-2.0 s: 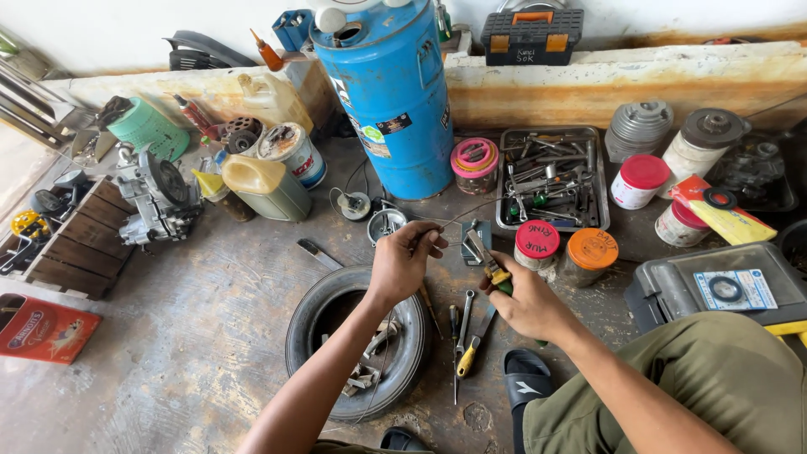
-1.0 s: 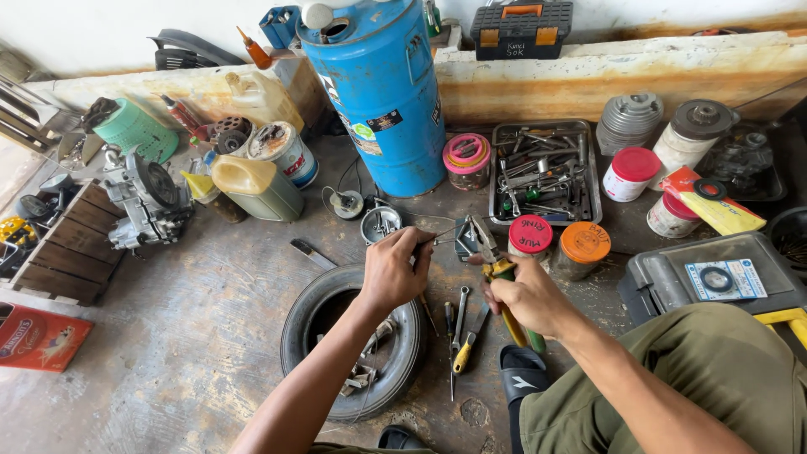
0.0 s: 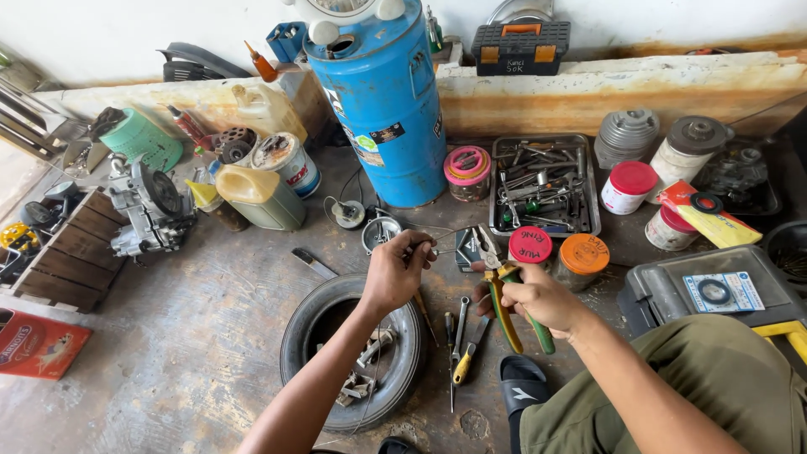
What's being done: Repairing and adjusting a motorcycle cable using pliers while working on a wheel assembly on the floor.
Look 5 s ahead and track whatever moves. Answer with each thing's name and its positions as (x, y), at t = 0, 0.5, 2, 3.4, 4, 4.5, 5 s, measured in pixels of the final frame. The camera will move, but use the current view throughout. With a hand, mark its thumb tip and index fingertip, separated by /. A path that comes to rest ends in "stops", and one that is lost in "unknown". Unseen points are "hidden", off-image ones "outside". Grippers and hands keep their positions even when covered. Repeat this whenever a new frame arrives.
thin steel motorcycle cable: (425, 245) (432, 250) (437, 260) (443, 260) (426, 267) (432, 266) (434, 267)
left hand: (424, 246)/(433, 244) (434, 253)/(436, 251) (444, 256)/(448, 255) (449, 255)/(460, 263) (426, 256)/(445, 257) (429, 279)/(441, 272) (434, 273)/(442, 265)
right hand: (502, 300)/(477, 271) (503, 299)/(494, 271) (500, 305)/(480, 293) (501, 295)/(479, 267) (506, 290)/(492, 277) (509, 288)/(493, 268) (491, 302)/(475, 270)

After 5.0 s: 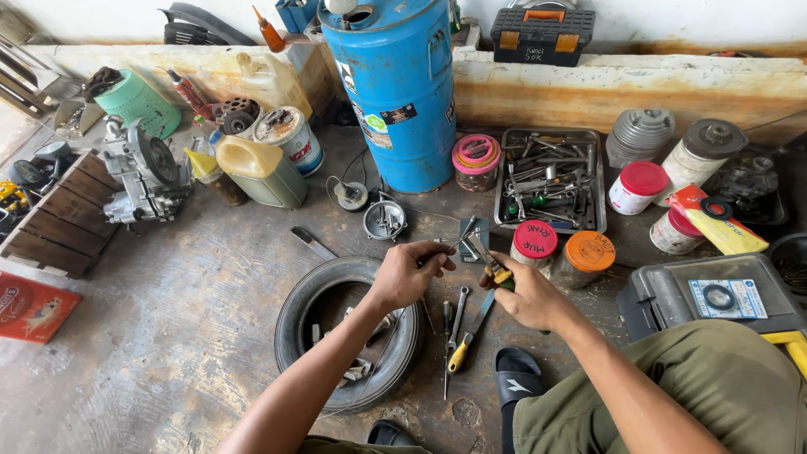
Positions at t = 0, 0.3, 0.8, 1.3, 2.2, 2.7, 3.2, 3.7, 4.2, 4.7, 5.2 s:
pliers with green and yellow handles: (502, 277) (504, 269) (511, 266) (498, 290) (498, 281) (488, 296) (500, 287) (514, 270) stops
thin steel motorcycle cable: (441, 252) (436, 252) (431, 256) (407, 230) (416, 244) (425, 250) (437, 244) (437, 255) (439, 253) (448, 254) (449, 245)
left hand: (442, 258)/(450, 250) (445, 261)/(448, 240) (428, 270)/(439, 264) (402, 239)/(414, 233) (407, 254)/(428, 230) (429, 249)/(440, 238) (436, 255)/(447, 242) (444, 261)/(453, 253) (450, 258)/(457, 251) (455, 253)/(458, 268) (454, 248)/(455, 266)
right hand: (497, 291)/(481, 258) (499, 287)/(485, 269) (501, 282)/(487, 267) (492, 305)/(485, 273) (495, 299)/(484, 280) (493, 318)/(476, 292) (510, 309)/(487, 278) (526, 287)/(501, 253) (512, 290)/(491, 254) (510, 288)/(497, 250) (504, 281)/(496, 248)

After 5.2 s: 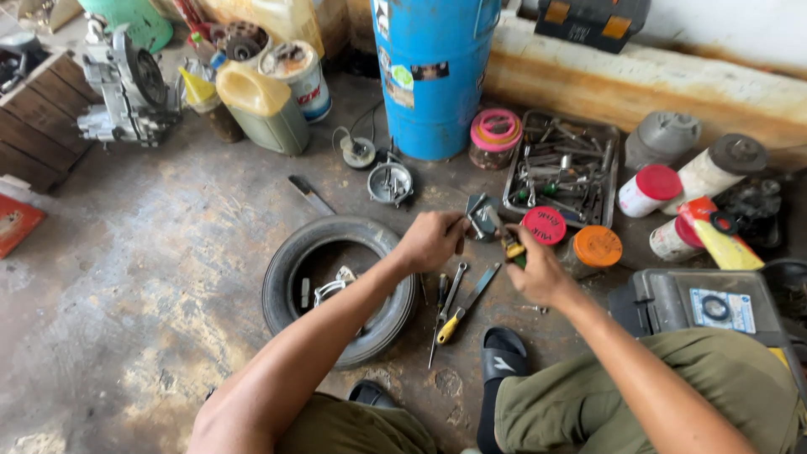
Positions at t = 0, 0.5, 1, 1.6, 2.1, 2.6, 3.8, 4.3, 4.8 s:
pliers with green and yellow handles: (514, 252) (453, 256) (468, 232) (485, 218) (459, 268) (477, 276) (489, 269) (490, 261) (498, 271)
thin steel motorcycle cable: (463, 221) (461, 206) (438, 260) (442, 257) (426, 226) (383, 163) (404, 166) (412, 215) (407, 231)
left hand: (468, 224)/(465, 243) (457, 207)/(470, 204) (419, 228)/(423, 242) (424, 286)/(427, 295) (350, 91)/(420, 115) (318, 56)/(336, 54) (371, 101)/(386, 94) (395, 147)/(411, 140) (378, 136)/(394, 127)
right hand: (505, 266)/(502, 231) (430, 266)/(441, 246) (455, 240)/(465, 224) (448, 237)/(459, 222) (434, 293)/(426, 272) (460, 297)/(454, 265) (473, 280)/(471, 261) (474, 275)/(473, 258) (484, 281)/(498, 263)

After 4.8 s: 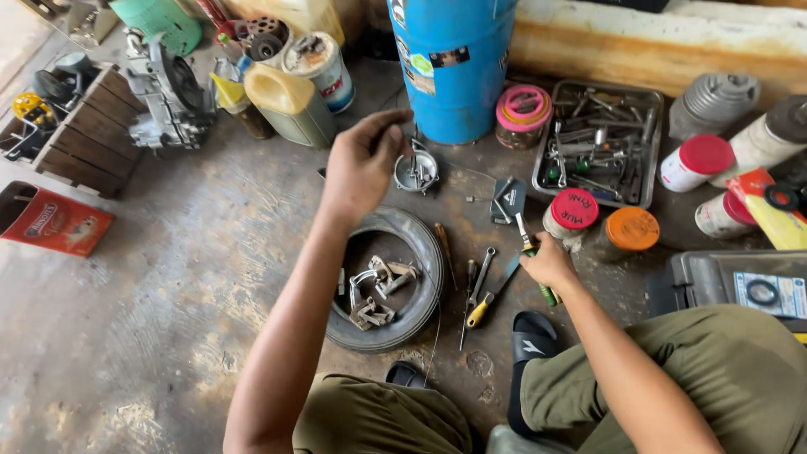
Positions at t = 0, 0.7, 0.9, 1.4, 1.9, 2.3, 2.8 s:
pliers with green and yellow handles: (533, 255) (528, 294) stops
thin steel motorcycle cable: (432, 227) (431, 223) (424, 244) (387, 70) (385, 36) (446, 111) (361, 158)
left hand: (395, 132)/(411, 120) (371, 145)/(387, 141) (337, 150)/(353, 141) (224, 151)/(243, 146) (357, 223)/(356, 211) (396, 226)/(389, 211) (386, 230)/(355, 201)
right hand: (521, 259)/(535, 239) (458, 297)/(457, 293) (441, 309)/(436, 310) (474, 211)/(469, 210) (518, 148)/(513, 148) (451, 155)/(449, 152) (372, 182)/(372, 170)

